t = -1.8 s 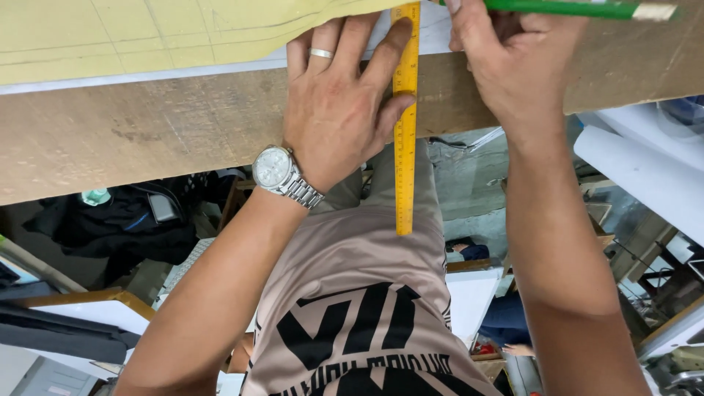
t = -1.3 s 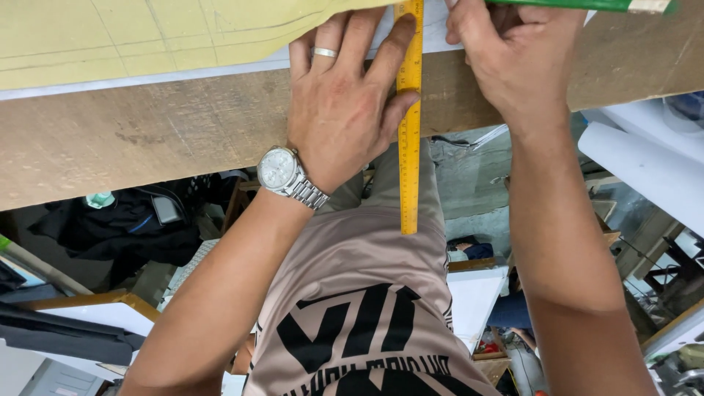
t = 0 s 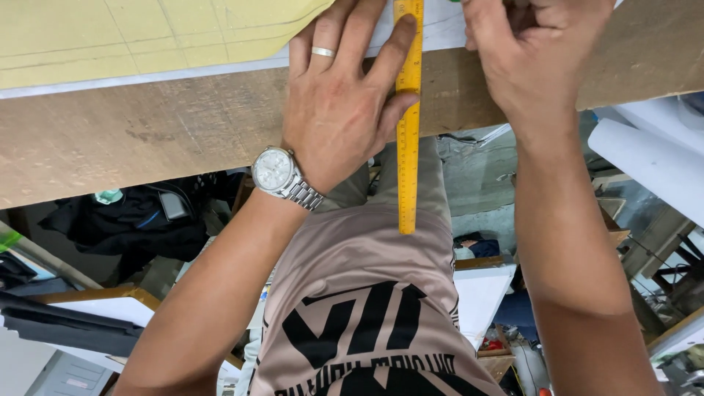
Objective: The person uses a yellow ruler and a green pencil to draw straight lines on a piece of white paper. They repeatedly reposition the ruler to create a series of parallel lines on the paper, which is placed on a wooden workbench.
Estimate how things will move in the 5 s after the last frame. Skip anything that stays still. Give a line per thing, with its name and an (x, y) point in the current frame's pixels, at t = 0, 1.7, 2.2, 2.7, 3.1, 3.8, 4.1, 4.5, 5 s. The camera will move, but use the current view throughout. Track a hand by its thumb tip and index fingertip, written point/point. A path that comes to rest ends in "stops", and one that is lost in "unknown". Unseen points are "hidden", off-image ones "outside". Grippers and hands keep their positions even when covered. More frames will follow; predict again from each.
yellow ruler: (408, 112) (383, 121) (385, 123) (385, 119) (386, 122) (380, 121) (357, 123) (361, 123) (364, 122)
green pencil: hidden outside outside outside (509, 9) (516, 10) (489, 1) (500, 26) (494, 27)
yellow paper pattern: (154, 36) (134, 46) (117, 39) (127, 38) (121, 35) (124, 34) (101, 30) (105, 30) (107, 34)
left hand: (418, 93)/(407, 22) (389, 99)/(388, 23) (394, 102)/(385, 27) (396, 102)/(386, 28) (398, 103)/(386, 27) (387, 104)/(376, 29) (365, 109)/(356, 31) (372, 107)/(359, 30) (374, 109)/(358, 31)
right hand: outside/(475, 32) outside/(479, 25) outside/(477, 29) outside/(476, 35) outside/(438, 17) outside/(447, 38) outside/(456, 42) (401, 0)/(409, 13) (400, 0)/(407, 20)

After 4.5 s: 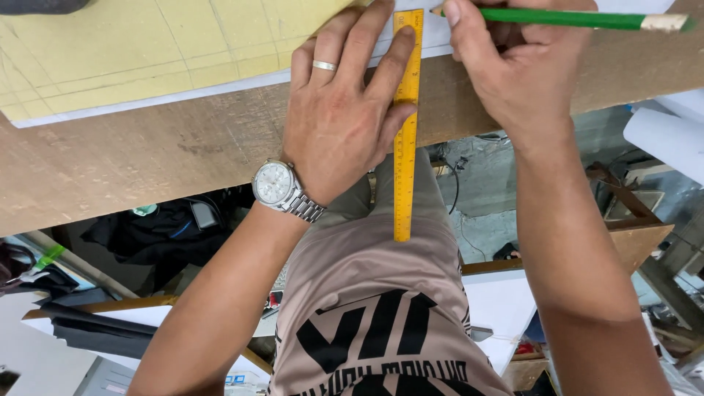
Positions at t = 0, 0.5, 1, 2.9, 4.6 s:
yellow ruler: (406, 125) (409, 125) (391, 129) (347, 134) (329, 136)
green pencil: (561, 18) (552, 19) (532, 2) (433, 4) (445, 46)
yellow paper pattern: (165, 51) (166, 54) (151, 55) (124, 63) (108, 79)
left hand: (416, 109)/(407, 33) (417, 111)/(406, 34) (394, 111)/(380, 37) (355, 112)/(334, 41) (336, 113)/(308, 48)
right hand: outside/(460, 12) outside/(457, 19) outside/(460, 35) outside/(441, 29) (355, 28)/(372, 29)

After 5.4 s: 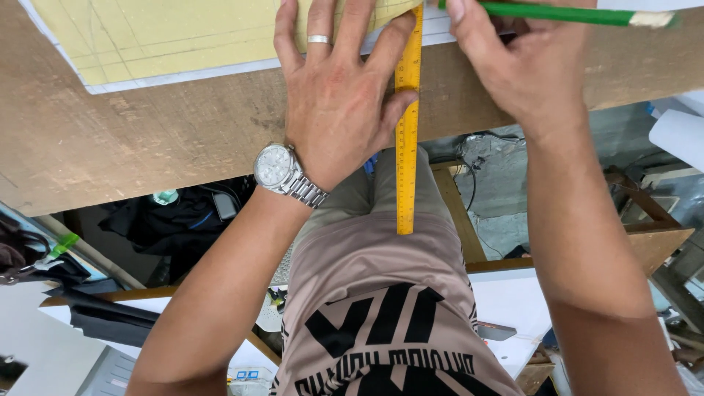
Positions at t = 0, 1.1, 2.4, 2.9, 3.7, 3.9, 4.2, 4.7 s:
yellow ruler: (407, 114) (504, 172) (393, 125) (394, 119) (395, 119) (376, 120) (338, 124) (334, 123)
green pencil: (556, 13) (519, 203) (539, 6) (536, 2) (516, 19) (508, 21) (509, 24) (447, 11)
yellow paper pattern: (209, 35) outside outside stops
left hand: (411, 92)/(404, 19) (362, 32)/outside (413, 94)/(395, 14) (411, 91)/(397, 10) (412, 89)/(397, 12) (392, 92)/(371, 17) (349, 103)/(326, 24) (347, 98)/(324, 20)
right hand: (458, 5)/outside (512, 226)/(500, 236) outside outside outside outside/(431, 6) outside (349, 1)/(350, 1)

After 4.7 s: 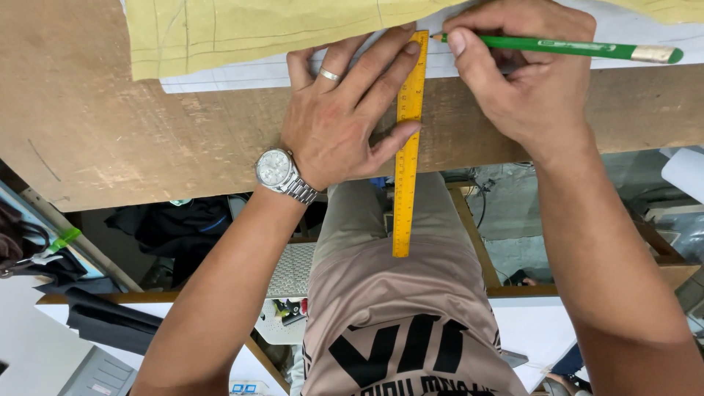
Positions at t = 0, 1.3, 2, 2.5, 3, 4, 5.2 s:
yellow ruler: (408, 144) (326, 148) (322, 146) (320, 144) (318, 146) (241, 148) (241, 149)
green pencil: (556, 46) (524, 69) (441, 53) (435, 47) (427, 50) (343, 49) (333, 44)
left hand: (424, 120)/(414, 43) (339, 123)/(320, 56) (337, 125)/(321, 47) (337, 121)/(320, 47) (335, 124)/(317, 48) (255, 125)/(230, 53) (251, 125)/(233, 51)
right hand: (451, 27)/(448, 28) (438, 36)/(450, 40) (345, 27)/(350, 33) (339, 20)/(348, 30) (329, 25)/(349, 35) (252, 32)/(264, 42) (236, 25)/(277, 47)

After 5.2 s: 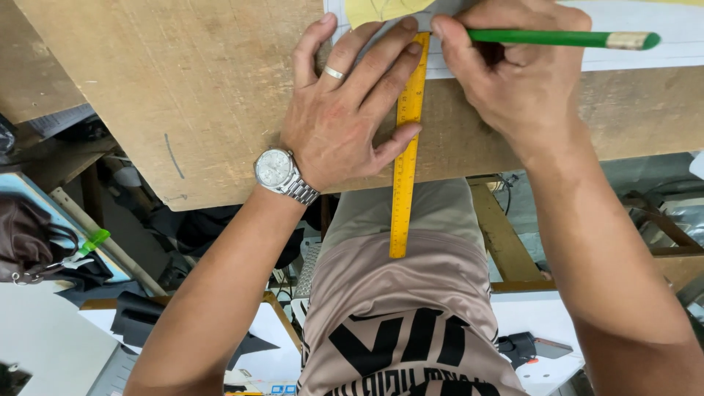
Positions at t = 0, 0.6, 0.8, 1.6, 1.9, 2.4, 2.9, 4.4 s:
yellow ruler: (407, 145) (353, 144) (352, 144) (353, 147) (356, 163) (332, 153) (312, 173) outside
green pencil: (548, 37) (506, 62) (486, 57) (478, 51) (511, 96) (620, 254) outside outside
yellow paper pattern: (391, 9) (391, 9) (391, 9) (391, 9) (391, 9) (391, 9) (391, 9) outside
left hand: (424, 121)/(416, 45) (369, 123)/(355, 46) (369, 124)/(355, 46) (367, 121)/(356, 47) (367, 126)/(355, 47) (284, 100)/(236, 58) (288, 99)/(226, 81) outside
right hand: (437, 18)/(458, 40) (401, 38)/(403, 26) (377, 34)/(381, 35) (370, 27)/(379, 36) (431, 70)/(426, 42) (610, 241)/(606, 231) outside outside

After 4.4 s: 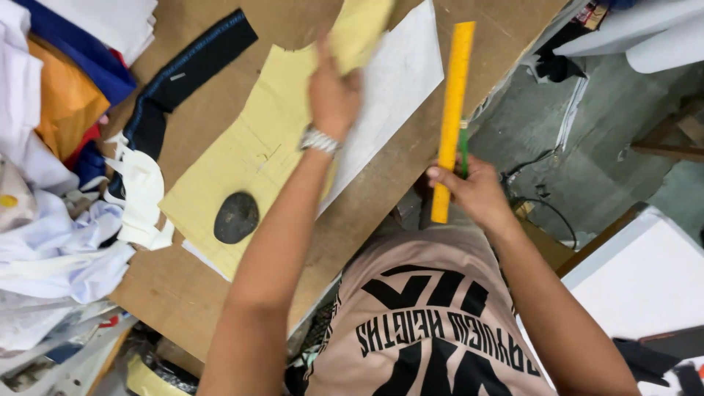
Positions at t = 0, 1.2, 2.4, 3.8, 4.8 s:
yellow ruler: (452, 121) (390, 91) (388, 87) (395, 97) (403, 100)
green pencil: (464, 152) (474, 126) (446, 69) (445, 94) (444, 98)
yellow paper pattern: (269, 137) (296, 118) (306, 115) stops
left hand: (353, 71)/(320, 26) (392, 111)/(399, 60) (391, 97)/(404, 48) (403, 99)/(405, 45) (413, 95)/(398, 50)
right hand: (431, 172)/(433, 167) (458, 120)/(454, 114) (451, 78)/(448, 57) (459, 99)/(447, 89) (465, 106)/(449, 93)

